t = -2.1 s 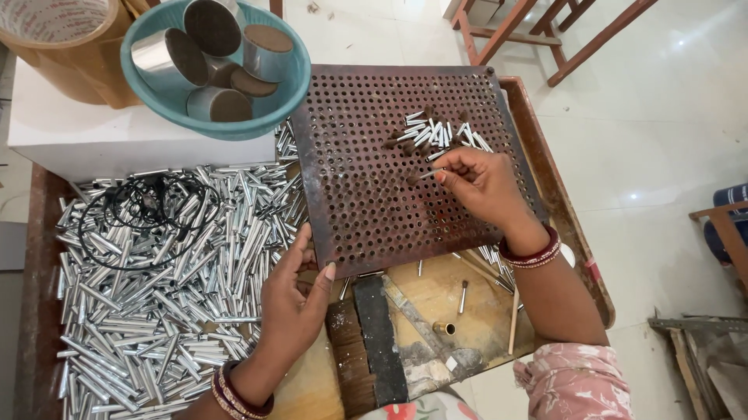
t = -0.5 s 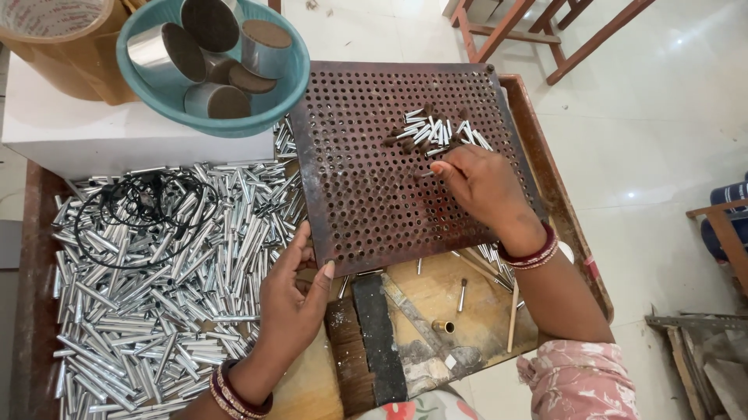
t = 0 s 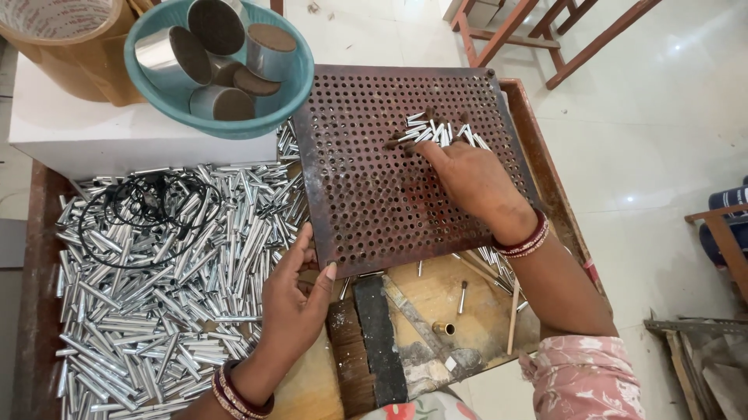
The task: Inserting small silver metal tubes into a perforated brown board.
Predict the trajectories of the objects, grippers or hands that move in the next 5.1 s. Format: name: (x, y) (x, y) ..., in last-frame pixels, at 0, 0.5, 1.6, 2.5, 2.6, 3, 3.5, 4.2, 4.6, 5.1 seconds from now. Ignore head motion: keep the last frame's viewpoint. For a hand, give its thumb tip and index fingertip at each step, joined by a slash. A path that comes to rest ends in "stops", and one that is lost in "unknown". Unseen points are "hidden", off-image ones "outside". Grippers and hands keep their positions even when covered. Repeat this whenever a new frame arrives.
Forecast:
small silver tube with bristles: hidden hidden (428, 157) (424, 175) (424, 175) (424, 175) (424, 175) (424, 175) (426, 179) hidden
small bunch of silver tubes: (439, 132) (439, 132) (454, 150) (488, 153) stops
right hand: (441, 164)/(426, 149) (441, 182)/(440, 172) (432, 166)/(430, 151) (451, 184)/(454, 173) (446, 184)/(450, 175) (436, 189)/(443, 181) (443, 180)/(451, 176) (412, 185)/(434, 181) (425, 193)/(433, 178) (462, 178)/(467, 175)

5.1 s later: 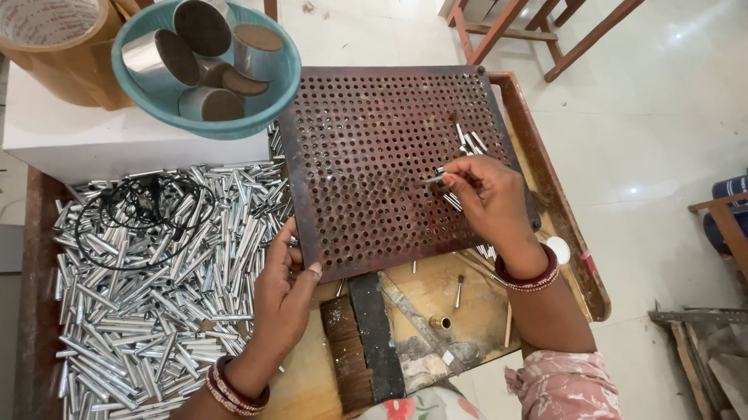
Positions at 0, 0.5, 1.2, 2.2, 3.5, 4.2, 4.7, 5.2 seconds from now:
small silver tube with bristles: (436, 178) (420, 187) hidden hidden hidden hidden hidden hidden
small silver tube with bristles: hidden hidden hidden hidden (445, 202) (410, 208) hidden hidden
right hand: (448, 171)/(454, 167) (427, 182)/(435, 177) (408, 171)/(432, 178) (425, 194)/(420, 184) (453, 210)/(459, 204) (418, 208)/(418, 198) (390, 207)/(420, 202) (448, 196)/(453, 191)

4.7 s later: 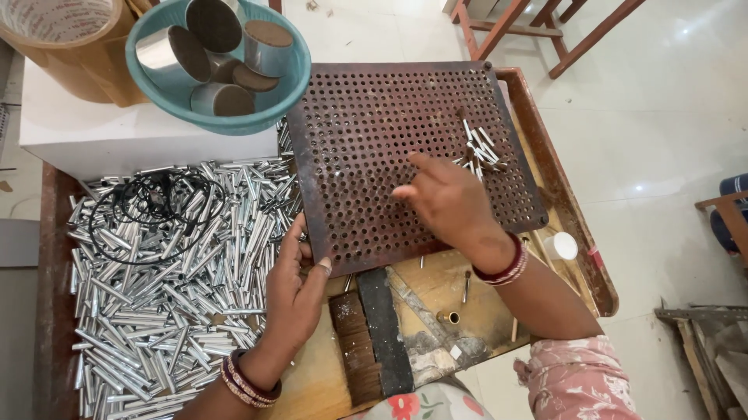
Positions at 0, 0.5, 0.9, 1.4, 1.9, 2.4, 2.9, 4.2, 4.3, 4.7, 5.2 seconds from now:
small silver tube with bristles: hidden (450, 181) (424, 191) hidden hidden hidden hidden hidden hidden hidden hidden
small silver tube with bristles: hidden hidden hidden hidden (466, 187) (427, 202) hidden hidden hidden hidden hidden
small silver tube with bristles: hidden hidden hidden hidden hidden hidden hidden hidden (437, 173) (428, 189) hidden
right hand: (396, 202)/(426, 197) (454, 191)/(459, 187) (432, 191)/(435, 183) (398, 183)/(424, 175) (471, 192)/(480, 189) (438, 200)/(439, 193) (396, 215)/(415, 202) (451, 182)/(434, 161) (449, 178)/(441, 164) (439, 188)/(437, 178) (408, 187)/(432, 184)

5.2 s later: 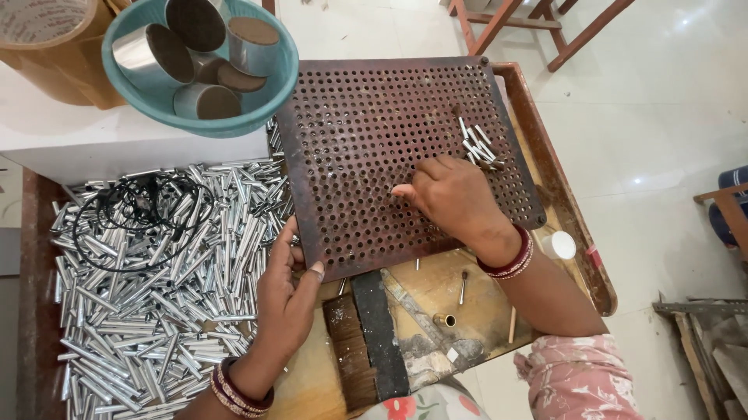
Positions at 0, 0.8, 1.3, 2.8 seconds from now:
right hand: (402, 188)/(426, 184) (446, 186)/(447, 176) (410, 188)/(431, 181) (401, 198)/(423, 191)

